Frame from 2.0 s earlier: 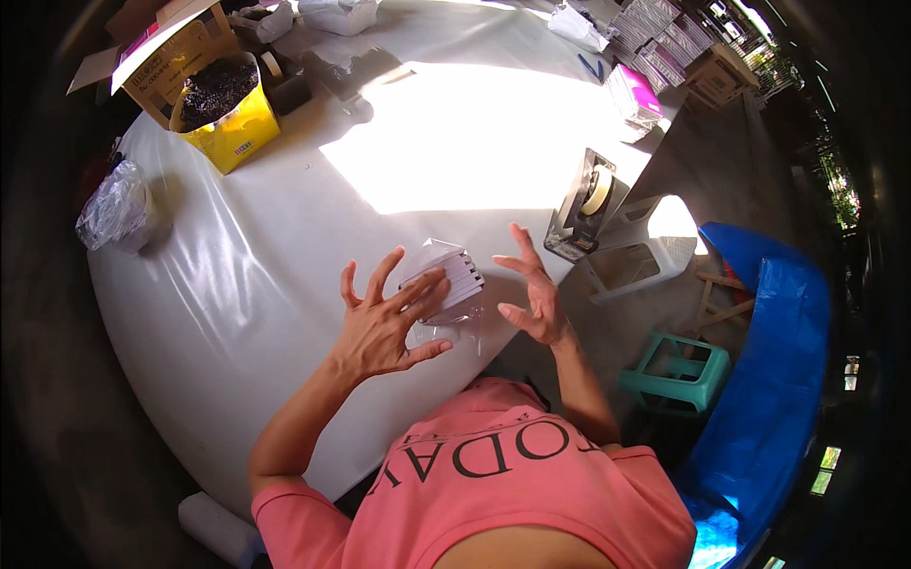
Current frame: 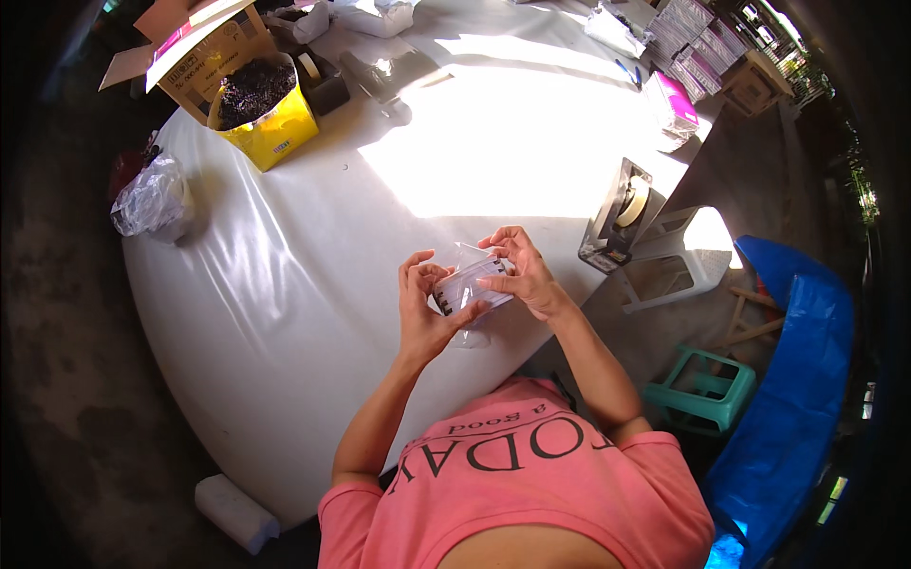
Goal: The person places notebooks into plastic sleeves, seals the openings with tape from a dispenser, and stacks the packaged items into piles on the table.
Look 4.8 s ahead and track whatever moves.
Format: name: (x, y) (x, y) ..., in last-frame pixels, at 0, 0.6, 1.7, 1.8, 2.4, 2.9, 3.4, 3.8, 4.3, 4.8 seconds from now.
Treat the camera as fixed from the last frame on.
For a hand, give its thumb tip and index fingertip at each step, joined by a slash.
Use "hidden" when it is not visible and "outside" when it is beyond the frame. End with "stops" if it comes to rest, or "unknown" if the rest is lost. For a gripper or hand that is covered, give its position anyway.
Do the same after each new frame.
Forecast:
plastic-wrapped bundle of pink spiral notebooks: (473, 287) (473, 284) (477, 290) (475, 293) (474, 289) (481, 288) (479, 288) (482, 288) (494, 293) (482, 295)
left hand: (480, 302)/(452, 276) (483, 304)/(469, 300) (464, 278)/(458, 263) (467, 280)/(466, 264) (467, 313)/(478, 297) (472, 314)/(481, 304) (472, 317)/(476, 305) (476, 321)/(475, 298) (504, 305)/(505, 255) (468, 334)/(426, 280)
right hand: (482, 285)/(493, 246) (494, 312)/(491, 289) (482, 276)/(478, 261) (479, 279)/(474, 263) (535, 299)/(526, 288) (637, 228)/(627, 232) (614, 275)/(614, 281) (487, 296)/(479, 325) (452, 362)/(458, 360) (472, 326)/(493, 252)

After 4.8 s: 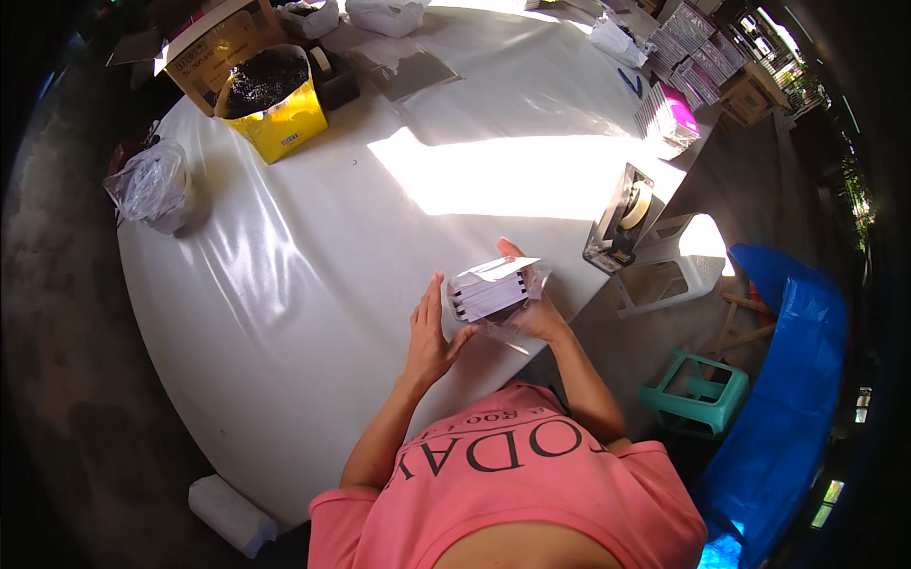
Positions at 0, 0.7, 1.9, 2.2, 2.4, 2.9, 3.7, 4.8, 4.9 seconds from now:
plastic-wrapped bundle of pink spiral notebooks: (491, 292) (491, 288) (490, 282) (490, 285) (490, 287) (485, 281) (489, 273) (491, 282) (491, 282)
left hand: (476, 331)/(436, 276) (469, 334)/(482, 297) (454, 346)/(514, 297) unknown
right hand: (481, 323)/(502, 250) (526, 339)/(495, 307) (624, 232)/(614, 235) (615, 263)/(612, 265) (614, 264)/(615, 256) (548, 287)/(514, 214) (500, 295)/(511, 235) (499, 271)/(498, 258) (501, 271)/(500, 256)

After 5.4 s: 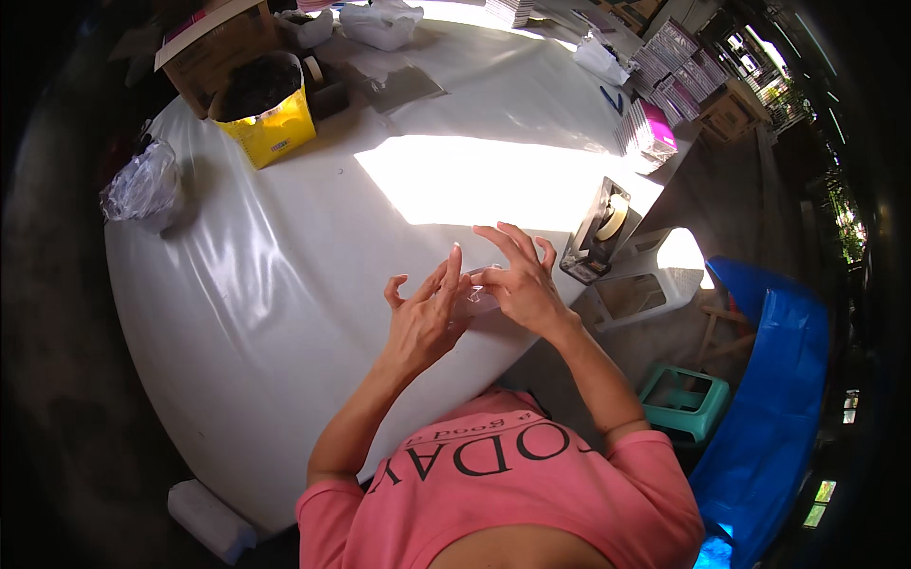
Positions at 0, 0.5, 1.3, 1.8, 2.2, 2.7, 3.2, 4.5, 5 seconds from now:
plastic-wrapped bundle of pink spiral notebooks: (475, 294) (476, 286) (471, 289) (469, 287) (475, 293) (564, 279) (701, 177) (680, 105) (672, 96)
plastic-wrapped bundle of pink spiral notebooks: (648, 135) (648, 135) (648, 135) (648, 135) (648, 135) (648, 135) (648, 135) (650, 130) (653, 116)
left hand: (467, 313)/(462, 260) (462, 320)/(477, 306) (463, 318)/(480, 300) (466, 317)/(460, 291) (477, 345)/(478, 292) (543, 360)/(596, 369) (632, 193)/(584, 112) (647, 106)/(645, 125) (654, 97)/(656, 118)
right hand: (486, 284)/(479, 286) (602, 243)/(591, 250) (599, 277)/(602, 274) (479, 301)/(470, 322) (471, 319)/(473, 331) (581, 292)/(560, 264) (716, 188)/(707, 171) (646, 151)/(646, 134) (649, 147)/(654, 133)

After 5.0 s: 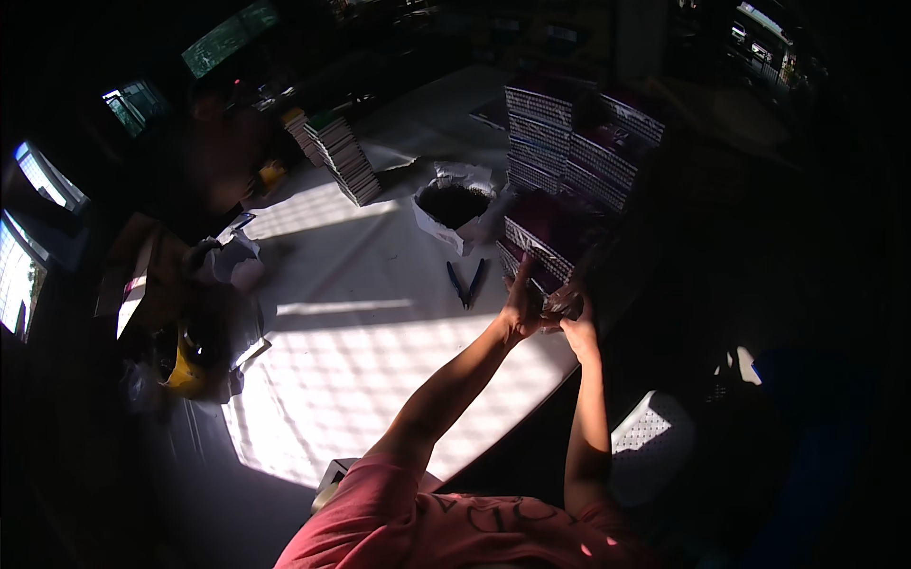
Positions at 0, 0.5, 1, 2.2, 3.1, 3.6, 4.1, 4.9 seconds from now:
plastic-wrapped bundle of pink spiral notebooks: (538, 280) (546, 290) (546, 301) (527, 279) stops
white paper bag of black binding coils: (457, 206) (457, 206) (457, 206) (474, 214) (403, 288) (391, 287) stops
left hand: (522, 254)/(561, 270) (501, 258)/(506, 246) (526, 271)/(535, 245) (440, 230)/(456, 167) (388, 328)/(382, 272) (397, 327)/(389, 324) (387, 311)/(383, 306) (387, 307)/(380, 298)
right hand: (555, 321)/(576, 285) (558, 335)/(578, 321) (567, 352)/(564, 342) (521, 200)/(515, 199) (407, 280)/(416, 259) (405, 281)/(407, 238) (418, 313)/(397, 256) (405, 317)/(404, 259)

